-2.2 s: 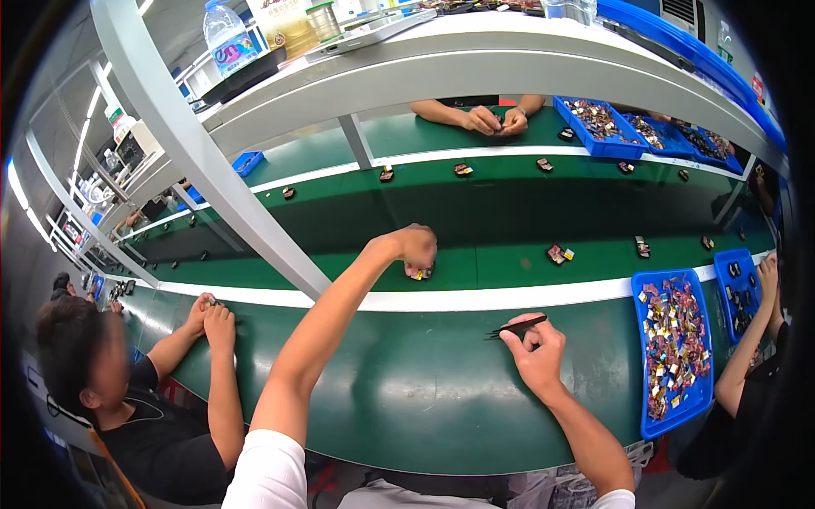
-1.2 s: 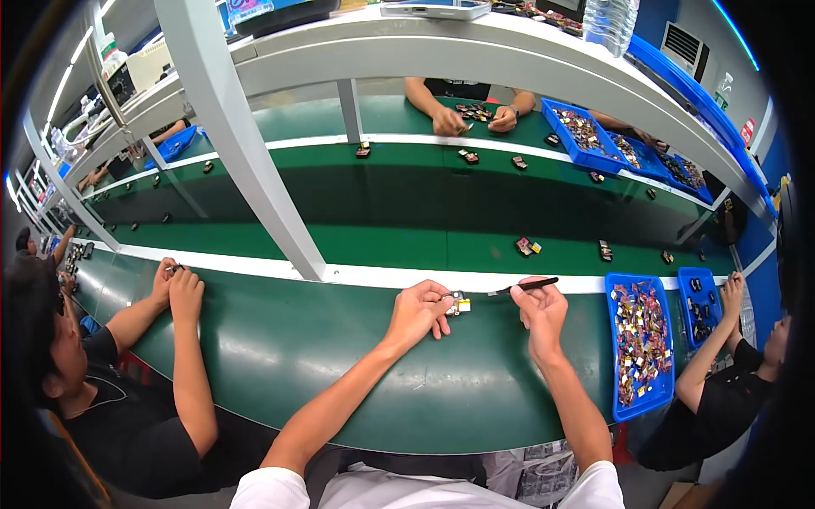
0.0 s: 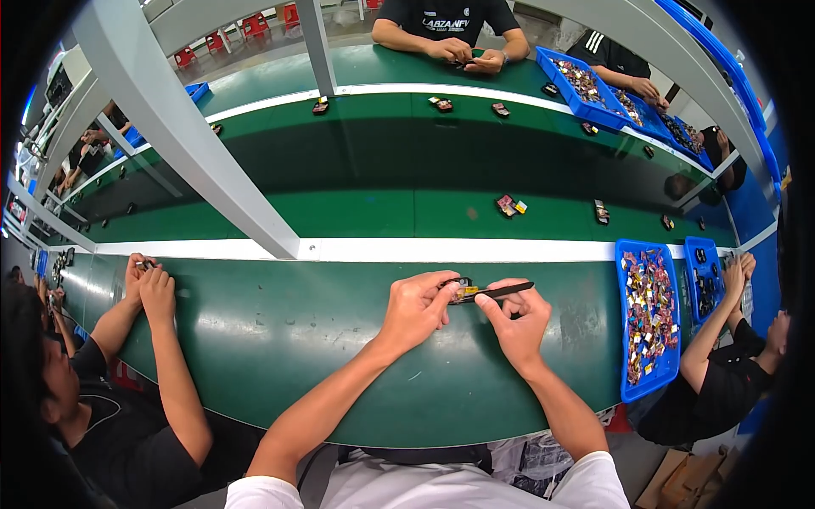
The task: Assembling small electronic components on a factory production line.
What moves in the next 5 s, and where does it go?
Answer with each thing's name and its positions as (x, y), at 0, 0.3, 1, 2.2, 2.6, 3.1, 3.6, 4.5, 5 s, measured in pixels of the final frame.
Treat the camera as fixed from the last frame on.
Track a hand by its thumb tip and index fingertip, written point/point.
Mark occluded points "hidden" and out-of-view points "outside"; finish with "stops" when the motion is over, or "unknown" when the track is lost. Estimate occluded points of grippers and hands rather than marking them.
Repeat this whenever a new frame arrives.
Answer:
black tweezers: (502, 290) (502, 286) (501, 288) (502, 295) (504, 295) (501, 305) (499, 309) (497, 309) (500, 318)
small black electronic module with battery: (461, 290) (460, 292) (466, 290) (478, 297) (477, 296) (481, 291) (486, 291) (494, 295) (492, 296)
left hand: (454, 286)/(458, 279) (453, 287)/(457, 278) (450, 287)/(456, 280) (455, 292)/(464, 283) (453, 287)/(462, 284) (454, 281)/(462, 278) (456, 281)/(464, 276) (466, 286)/(473, 282) (469, 294)/(472, 285)
right hand: (482, 296)/(493, 287) (484, 294)/(492, 284) (481, 295)/(492, 287) (482, 300)/(491, 294) (483, 301)/(493, 293) (484, 308)/(494, 315) (485, 310)/(496, 301) (491, 309)/(499, 309) (490, 315)/(494, 315)

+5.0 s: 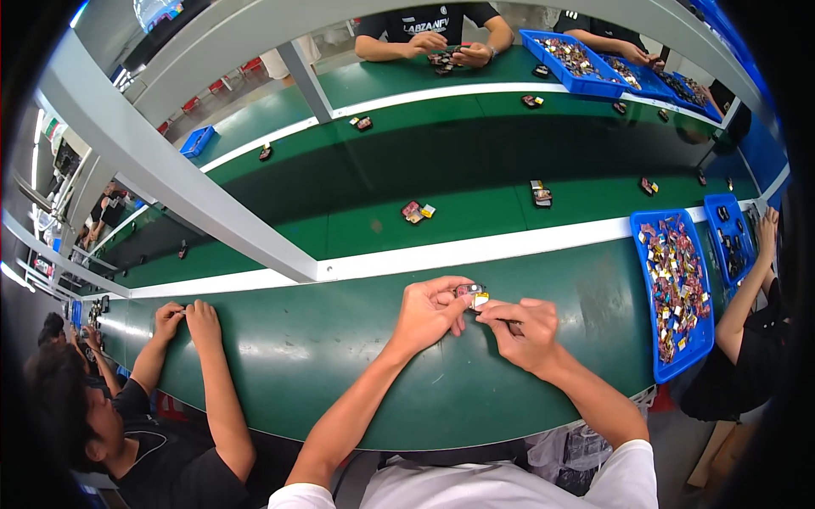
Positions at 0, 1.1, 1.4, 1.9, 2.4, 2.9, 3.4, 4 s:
black tweezers: (497, 318) (536, 271) (537, 269) (548, 265) (527, 283) stops
small black electronic module with battery: (472, 296) (526, 186) (454, 213) stops
small black electronic module with battery: (541, 195) (541, 195) (541, 195) (510, 219) (482, 291) (491, 295) stops
left hand: (467, 296)/(471, 286) (510, 185)/(503, 190) (522, 193)/(505, 207) (493, 219)/(487, 225) (468, 282)/(467, 278) (475, 286)/(474, 283) (481, 288)/(485, 281) (481, 286)/(486, 282)
right hand: (487, 316)/(487, 316) (522, 275)/(547, 300) (524, 272)/(544, 294) (534, 268)/(541, 261) (510, 291)/(517, 280) stops

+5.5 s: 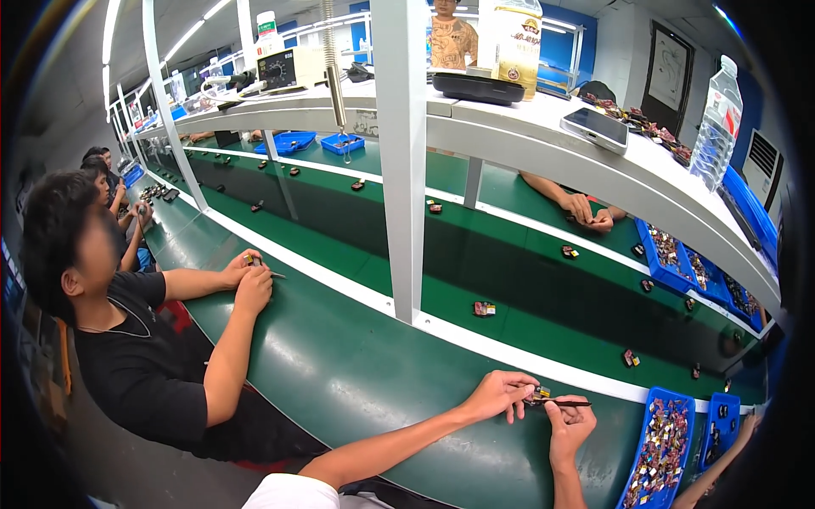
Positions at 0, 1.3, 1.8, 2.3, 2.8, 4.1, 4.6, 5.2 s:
black tweezers: (563, 403) (559, 410) (558, 411) (554, 416) (551, 420) (558, 405) stops
small black electronic module with battery: (536, 394) (524, 402) (519, 408) (519, 401) (524, 406) (504, 328) (475, 291) (475, 291)
small black electronic module with battery: (630, 359) (630, 359) (630, 359) (630, 359) (630, 359) (630, 359) (630, 359) (610, 355)
left hand: (532, 386)/(538, 385) (526, 390)/(533, 389) (524, 392)/(530, 394) (524, 387)/(530, 390) (527, 394)/(534, 391) (517, 329)/(515, 325) (562, 322)/(560, 321) (554, 336)/(548, 334)
right hand: (549, 406)/(560, 399) (544, 407)/(552, 405) (542, 410)/(551, 406) (541, 415)/(551, 412) (539, 415)/(549, 414) (547, 404)/(558, 399) (546, 405)/(555, 403) (544, 409)/(553, 406)

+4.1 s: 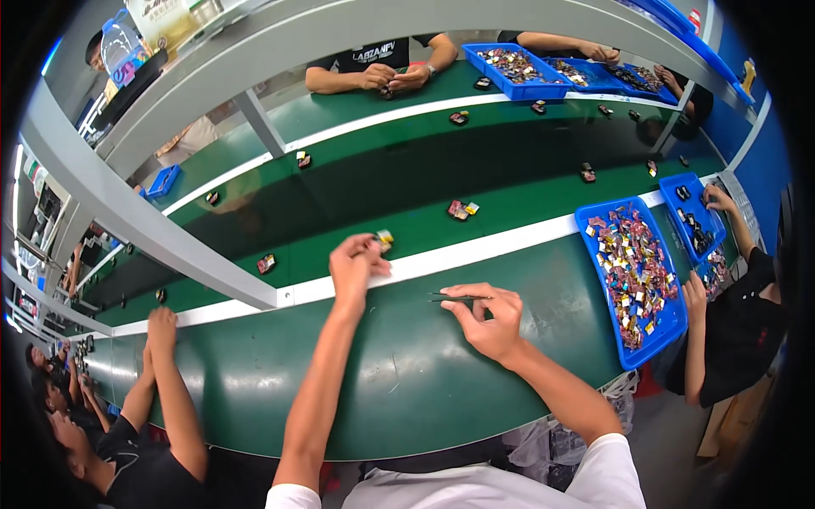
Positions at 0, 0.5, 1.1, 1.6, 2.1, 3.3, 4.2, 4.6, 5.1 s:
black tweezers: (458, 298) (459, 301) (460, 301) (475, 287) (470, 294) (474, 294) (468, 304) (464, 309) (465, 313)
small black electronic module with battery: (381, 242) (333, 226) stops
small black electronic module with battery: (461, 210) (461, 210) (424, 239) (404, 302) (406, 304) stops
left hand: (376, 242)/(376, 237) (426, 202)/(425, 202) (423, 223)/(417, 224) (418, 294)/(421, 290) (422, 298)/(424, 292) (423, 298)/(434, 294) (422, 301)/(431, 297) (416, 298)/(427, 297) (431, 311)/(430, 296)
right hand: (447, 303)/(452, 292) (448, 303)/(454, 297) (451, 306)/(456, 300) (458, 297)/(465, 287) (456, 302)/(462, 293) (457, 304)/(464, 296) (451, 310)/(458, 301) (448, 315)/(458, 313) (449, 316)/(453, 311)

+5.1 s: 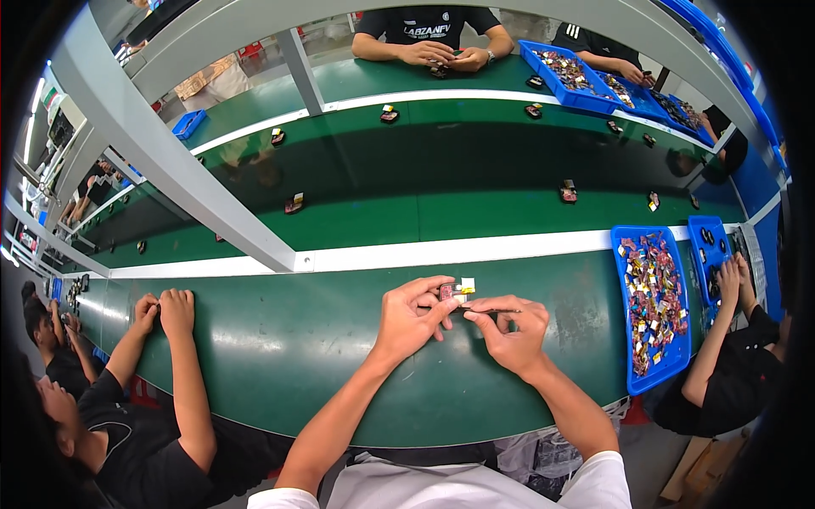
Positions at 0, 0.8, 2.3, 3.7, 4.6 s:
black tweezers: (490, 309) (478, 317) (514, 270) (506, 290) (509, 288)
small black electronic module with battery: (456, 293) (451, 313) (340, 204) stops
left hand: (453, 300)/(454, 284) (451, 302)/(448, 290) (470, 280)/(468, 271) (487, 328)/(490, 320) (481, 312)/(493, 297)
right hand: (473, 309)/(479, 305) (465, 317)/(470, 316) (509, 272)/(515, 264) (493, 293)/(503, 295) (499, 289)/(501, 286)

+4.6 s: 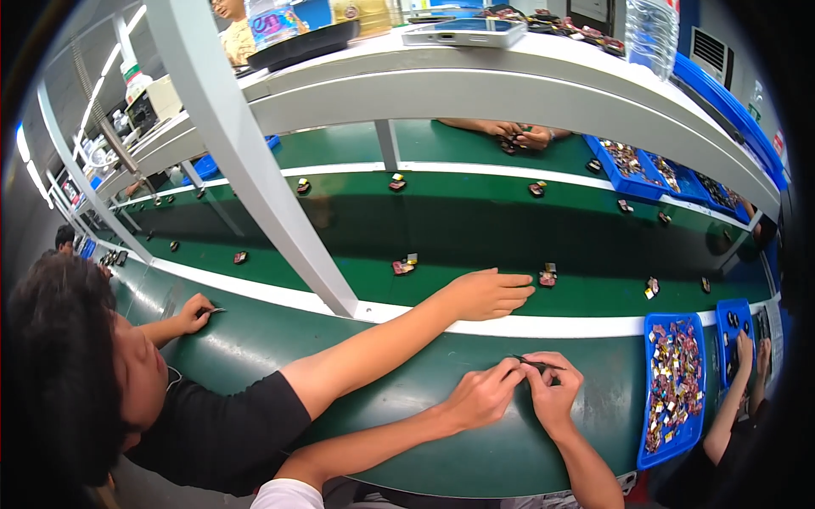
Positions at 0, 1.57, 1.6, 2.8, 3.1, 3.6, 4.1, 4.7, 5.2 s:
black tweezers: (537, 364) (542, 364) (542, 364) (550, 362) (549, 364) (545, 365) (546, 359) (552, 355) (554, 358)
left hand: (508, 383)/(522, 371) (522, 370)/(521, 363) (521, 370)/(521, 363) (517, 356)/(520, 353) (513, 350)/(510, 362) (510, 352)/(513, 357) (510, 350)/(509, 362) (508, 350)/(507, 351) (503, 345)/(503, 348)
right hand: (528, 365)/(531, 361) (532, 367)/(538, 364) (532, 367)/(538, 364) (538, 366)/(545, 362) (535, 365)/(542, 362) (535, 367)/(541, 365) (534, 362)/(542, 354) (539, 359)/(544, 354) (543, 360)/(550, 355)

